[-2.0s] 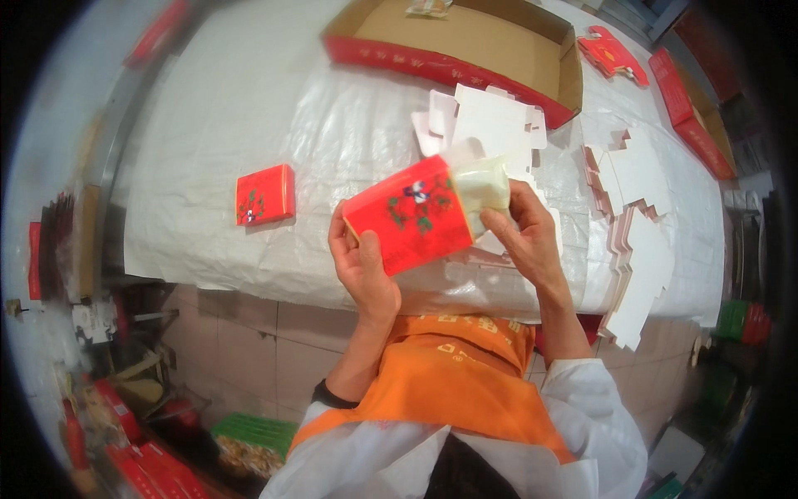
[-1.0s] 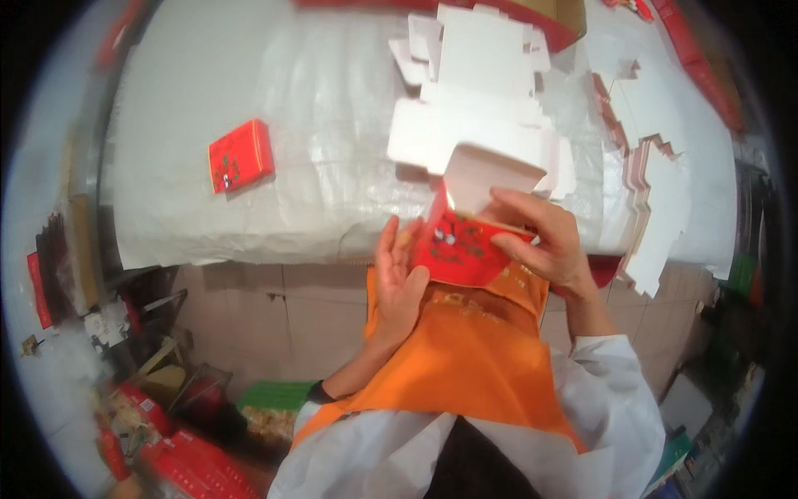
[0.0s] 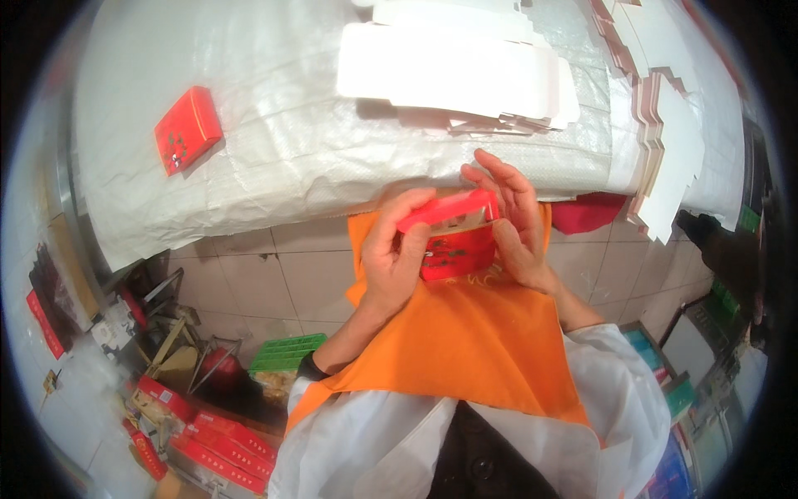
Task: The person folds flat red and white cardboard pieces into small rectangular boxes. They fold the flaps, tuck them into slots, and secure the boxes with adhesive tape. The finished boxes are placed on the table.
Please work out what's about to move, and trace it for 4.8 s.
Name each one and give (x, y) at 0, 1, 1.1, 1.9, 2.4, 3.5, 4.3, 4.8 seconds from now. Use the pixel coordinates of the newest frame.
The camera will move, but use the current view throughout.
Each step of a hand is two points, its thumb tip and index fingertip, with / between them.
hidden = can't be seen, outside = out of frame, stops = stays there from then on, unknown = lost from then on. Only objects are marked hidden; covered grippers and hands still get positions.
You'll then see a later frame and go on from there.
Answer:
red floral gift box: (453, 237) (454, 246) (454, 246) (465, 245) (464, 242) (425, 196) (178, 143) (173, 119)
left hand: (425, 226)/(424, 199) (418, 233)/(415, 204) (419, 231)/(415, 203) (443, 233)/(441, 206) (449, 232)/(452, 214) (414, 207)/(371, 161) (185, 145)/(171, 99) (181, 156)/(159, 86)
right hand: (491, 218)/(488, 172) (500, 231)/(494, 222) (501, 231)/(494, 224) (501, 220)/(475, 181) (501, 210)/(478, 211) (466, 167)/(449, 144) (547, 103)/(524, 91) (569, 99)/(565, 75)

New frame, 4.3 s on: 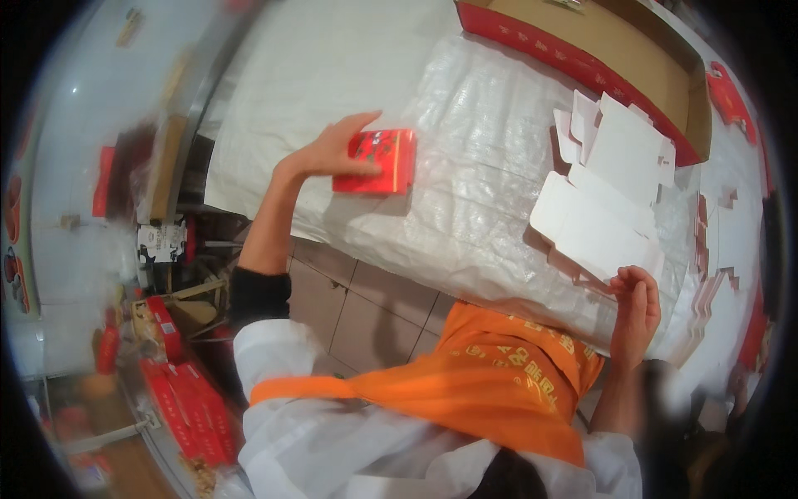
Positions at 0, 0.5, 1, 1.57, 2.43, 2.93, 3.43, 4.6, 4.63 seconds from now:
red floral gift box: (370, 161) (375, 139) stops
red and white cardboard box blank: (611, 193) (611, 193) (612, 200) (616, 196) (617, 227) (617, 231) (616, 235) (615, 216) (613, 216)
left hand: (376, 168)/(378, 119) (362, 172)/(380, 102) (552, 222)/(552, 185) (554, 215)/(555, 193) (548, 234)/(548, 214) (548, 232)/(547, 213) (549, 232)/(547, 213) (570, 244)/(567, 213) (571, 243)/(566, 213)
right hand: (640, 284)/(630, 270) (654, 285)/(659, 266) (627, 264)/(646, 241) (631, 258)/(648, 234) (677, 184)/(678, 167) (673, 193)/(680, 170) (674, 198)/(679, 180) (594, 258)/(592, 228) (591, 259)/(589, 228)

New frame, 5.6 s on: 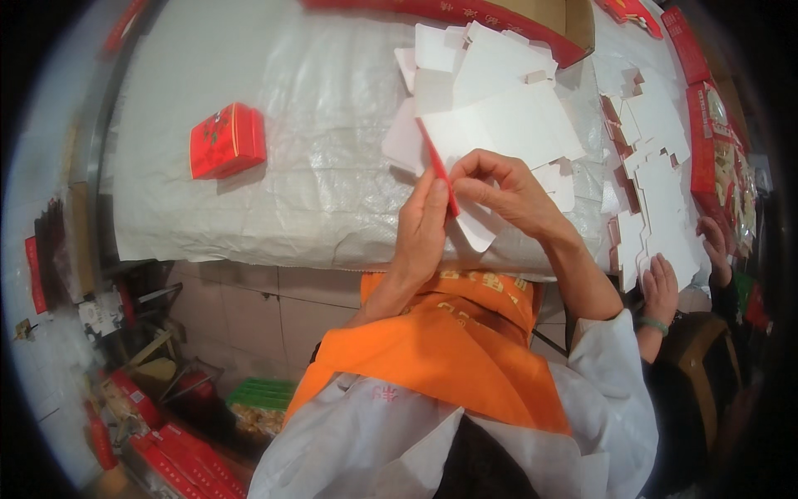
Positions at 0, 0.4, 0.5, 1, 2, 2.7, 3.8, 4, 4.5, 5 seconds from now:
red and white cardboard box blank: (493, 140) (492, 140) (492, 139) (509, 132) (495, 137) (499, 173) (509, 151) (499, 149) (471, 155) (493, 149)
left hand: (439, 182)/(448, 159) (441, 183)/(448, 158) (436, 182)/(452, 164) (421, 177)/(412, 150) (459, 185)/(464, 172) (446, 210)/(443, 172) (492, 195)/(488, 161) (491, 191)/(503, 171) (463, 189)/(476, 174) (456, 200)/(473, 181)
right hand: (459, 183)/(455, 185) (458, 186)/(455, 186) (456, 186)/(452, 186) (475, 182)/(472, 183) (476, 224)/(466, 216) (621, 182)/(582, 151) (581, 134)/(551, 117) (551, 135)/(539, 113) (505, 145)/(504, 118) (610, 159)/(569, 135)

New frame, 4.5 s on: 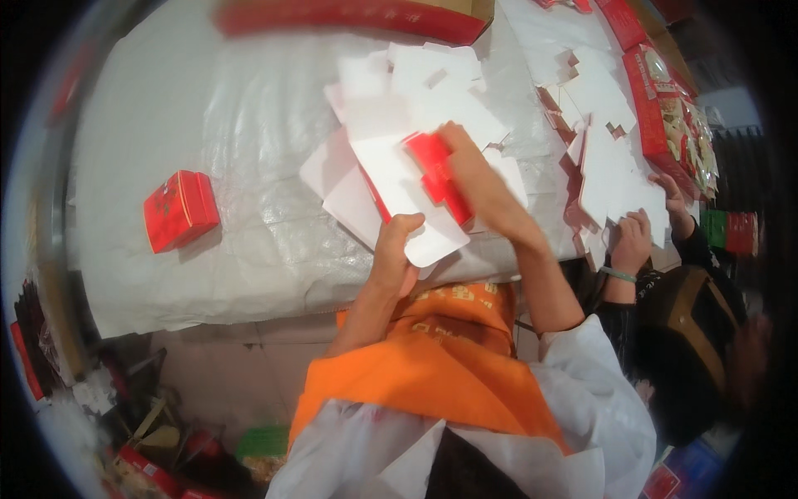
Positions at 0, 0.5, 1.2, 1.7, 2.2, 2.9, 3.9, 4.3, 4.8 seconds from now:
red and white cardboard box blank: (418, 181) (439, 170) (446, 179) (456, 175) (444, 189) (442, 197) (390, 162) (391, 174) (409, 191)
left hand: (415, 217)/(425, 198) (410, 230)/(423, 207) (403, 244)/(421, 219) (433, 234)/(413, 193) (450, 246)/(404, 171) (429, 248)/(394, 177) (322, 273)/(308, 251) (318, 170)/(379, 175) (359, 183)/(371, 179)
right hand: (450, 164)/(445, 135) (558, 154)/(513, 138) (543, 173)/(516, 156) (509, 225)/(502, 194) (455, 237)/(462, 175) (492, 222)/(497, 189) (463, 205)/(463, 204) (457, 252)/(443, 244) (469, 232)/(463, 226)

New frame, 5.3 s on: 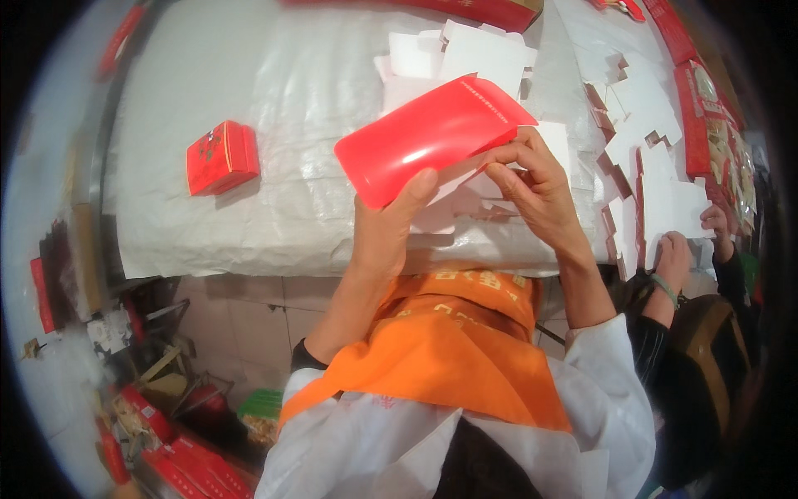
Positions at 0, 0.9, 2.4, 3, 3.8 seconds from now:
red and white cardboard box blank: (430, 143) (427, 144) (430, 131) (430, 130) (462, 140)
left hand: (432, 168)/(421, 143) (443, 193)/(431, 176) (443, 190)/(428, 161) (445, 199)/(438, 178) (463, 201)/(450, 165)
right hand: (491, 168)/(487, 164) (497, 150)/(497, 149) (486, 155)/(455, 137) (487, 157)/(454, 145) (510, 160)/(500, 122)

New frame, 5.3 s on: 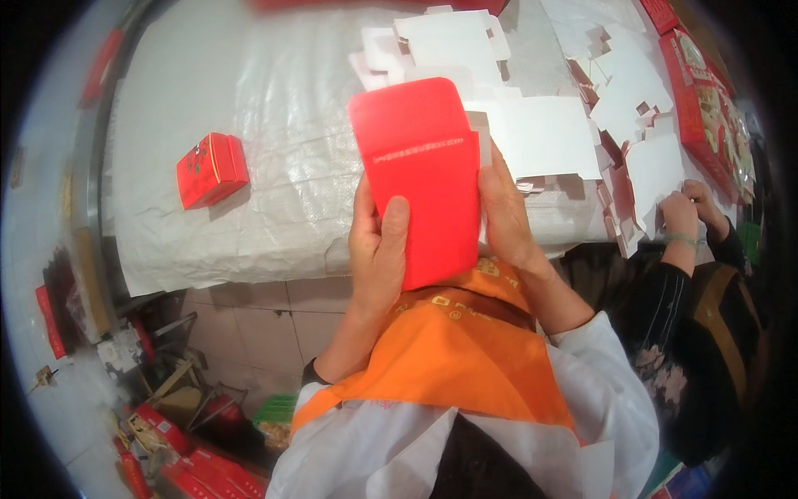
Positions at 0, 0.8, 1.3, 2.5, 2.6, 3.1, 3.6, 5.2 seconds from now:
red and white cardboard box blank: (424, 185) (425, 185) (427, 186) (422, 187) (412, 182) (406, 184) (430, 227) (442, 252)
left hand: (393, 197)/(386, 165) (397, 199)/(393, 166) (398, 199)/(396, 166) (396, 193)/(395, 167) (386, 190)/(388, 165) (383, 196)/(379, 166) (418, 221)/(414, 190) (428, 262)/(388, 210)
right hand: (485, 165)/(466, 132) (495, 165)/(466, 129) (490, 168)/(462, 130) (457, 200)/(467, 135) (460, 204)/(459, 147) (463, 207)/(446, 173) (444, 240)/(451, 156) (474, 235)/(476, 178)

